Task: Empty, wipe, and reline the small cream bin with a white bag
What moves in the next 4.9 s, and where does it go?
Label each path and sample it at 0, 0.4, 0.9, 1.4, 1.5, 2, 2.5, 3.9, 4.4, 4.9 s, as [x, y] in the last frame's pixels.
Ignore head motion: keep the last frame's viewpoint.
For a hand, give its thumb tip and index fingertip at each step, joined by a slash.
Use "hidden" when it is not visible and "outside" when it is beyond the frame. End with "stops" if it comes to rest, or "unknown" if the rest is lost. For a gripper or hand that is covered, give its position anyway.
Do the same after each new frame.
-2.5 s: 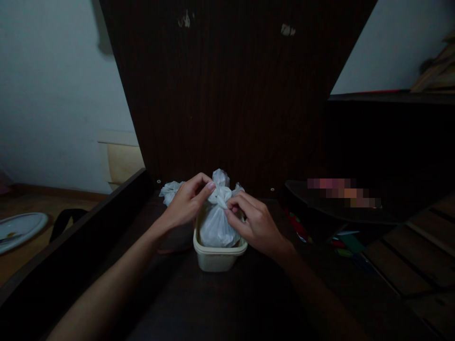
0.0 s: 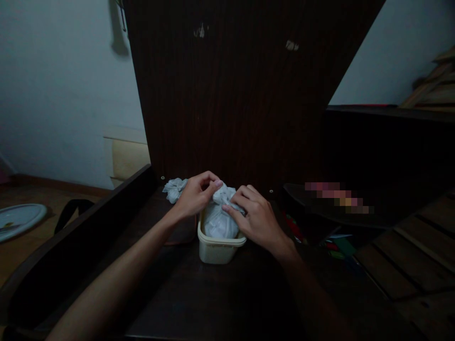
white plastic bag: [221, 214] [225, 210] [234, 190] [230, 177] [229, 177] [227, 185] [225, 172] [224, 232] [220, 234] [223, 230]
left hand: [224, 182]/[220, 187] [216, 180]/[214, 185] [219, 191]/[216, 189] [225, 186]/[224, 175] [224, 184]/[219, 170] [225, 180]/[224, 149] [231, 150]/[206, 111] [194, 212]/[195, 212] [197, 205]/[190, 221] [192, 190]/[185, 201]
right hand: [224, 206]/[231, 212] [247, 207]/[253, 214] [269, 158]/[270, 158] [247, 138]/[240, 148] [256, 140]/[246, 152] [246, 156]/[250, 159] [248, 141]/[250, 140] [260, 269]/[260, 284] [248, 258]/[259, 274] [258, 227]/[266, 239]

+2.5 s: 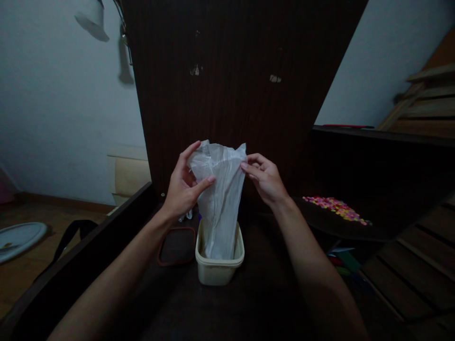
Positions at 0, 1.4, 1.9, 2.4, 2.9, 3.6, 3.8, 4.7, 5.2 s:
white plastic bag: [220, 195] [221, 253] [218, 254] [221, 250] [219, 248] [219, 246] [218, 250] stops
left hand: [223, 177]/[201, 142] [192, 233]/[194, 232] [196, 225]/[189, 241] [191, 210]/[184, 221] [185, 218]/[182, 221] [205, 209]/[201, 218] [206, 219]/[203, 223] [201, 224]/[201, 222] [213, 283]/[225, 279]
right hand: [240, 165]/[242, 163] [257, 292]/[258, 309] [246, 280]/[258, 297] [254, 246]/[263, 258] [259, 243]/[261, 248] [241, 220]/[242, 226] [239, 224]/[243, 234] [244, 212]/[248, 221] [240, 268]/[248, 272]

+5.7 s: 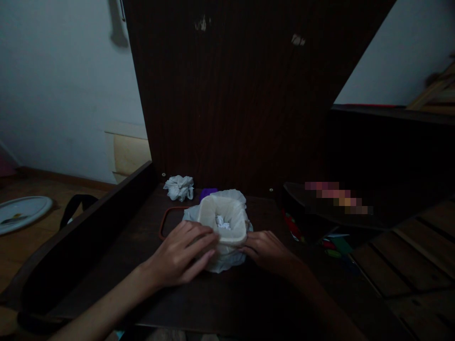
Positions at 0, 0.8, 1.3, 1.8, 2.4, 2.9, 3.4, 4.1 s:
left hand: [210, 250]/[219, 238] [192, 243]/[196, 243] [203, 214]/[208, 213] [201, 209]/[206, 209] [199, 197]/[205, 195] [217, 243]/[226, 242] [209, 215]/[213, 217] [207, 194]/[209, 198]
right hand: [242, 250]/[242, 253] [243, 248]/[244, 253] [239, 212]/[233, 213] [244, 199]/[238, 193] [241, 201]/[234, 201] [239, 218]/[249, 232] [246, 225]/[258, 242] [241, 218]/[251, 230]

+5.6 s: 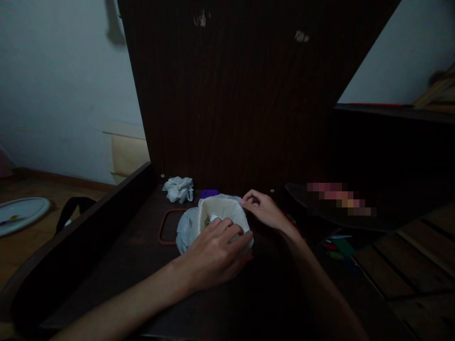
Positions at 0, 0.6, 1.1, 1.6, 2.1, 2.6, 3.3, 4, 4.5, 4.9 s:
white plastic bag: [217, 218] [221, 226] [225, 240] [217, 242] [217, 235] [220, 232] [222, 234] [229, 237] [231, 238] [226, 242]
small cream bin: [222, 220] [222, 220] [222, 220] [220, 241] [222, 236] [221, 235] [222, 235] [229, 237] [231, 238] [226, 242]
left hand: [249, 254]/[254, 237] [231, 259]/[240, 258] [217, 249]/[225, 235] [201, 257]/[192, 211] [180, 239]/[191, 240] [190, 216]/[194, 202] [206, 213]/[205, 219] [213, 197]/[212, 199] [232, 256]/[201, 210] [226, 255]/[218, 207]
right hand: [240, 201]/[242, 206] [240, 199]/[241, 205] [241, 233]/[254, 244] [238, 263]/[242, 203] [245, 242]/[246, 245] [251, 220]/[246, 206] [254, 232]/[248, 234] [254, 220]/[239, 222] [263, 201]/[238, 194] [251, 216]/[227, 215]

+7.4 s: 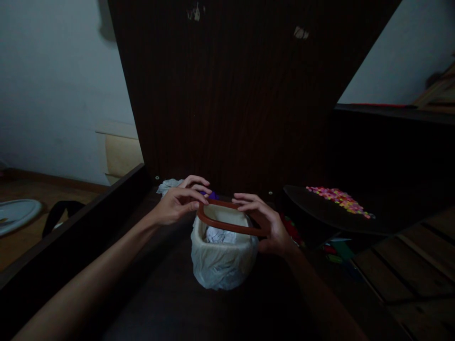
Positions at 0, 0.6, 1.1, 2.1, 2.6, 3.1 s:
small cream bin: [223, 247] [223, 247] [223, 247] [222, 251] [224, 246] [223, 235]
brown bin rim ring: [232, 217] [223, 217] [222, 225] [222, 224] [224, 221] [224, 220]
left hand: [203, 205]/[207, 207] [198, 207]/[206, 205] [202, 232]/[210, 202] [207, 248]/[213, 205] [215, 250]/[207, 210] [214, 263]/[196, 209]
right hand: [258, 255]/[239, 215] [249, 241]/[234, 213] [242, 255]/[234, 204] [240, 254]/[235, 205] [235, 261]/[251, 210] [238, 259]/[241, 255]

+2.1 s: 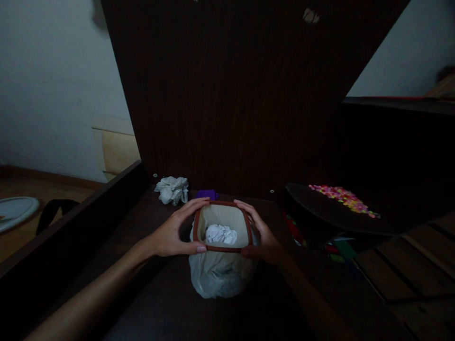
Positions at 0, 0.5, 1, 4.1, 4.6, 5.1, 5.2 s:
white plastic bag: [223, 260] [225, 255] [223, 243] [226, 239] [227, 242] [230, 239] [234, 236]
small cream bin: [223, 252] [225, 246] [223, 234] [226, 230] [228, 233] [230, 230] [234, 227]
brown bin rim ring: [223, 226] [224, 219] [225, 216] [229, 215] [230, 219] [233, 217] [236, 213]
left hand: [207, 250]/[213, 204] [215, 252]/[206, 209] [214, 265]/[196, 208] [195, 219]/[203, 199] [224, 259]/[227, 213] [227, 253]/[223, 207] [230, 248]/[226, 206]
right hand: [242, 257]/[236, 204] [236, 263]/[252, 209] [239, 260]/[242, 255] [242, 184]/[239, 182] unknown

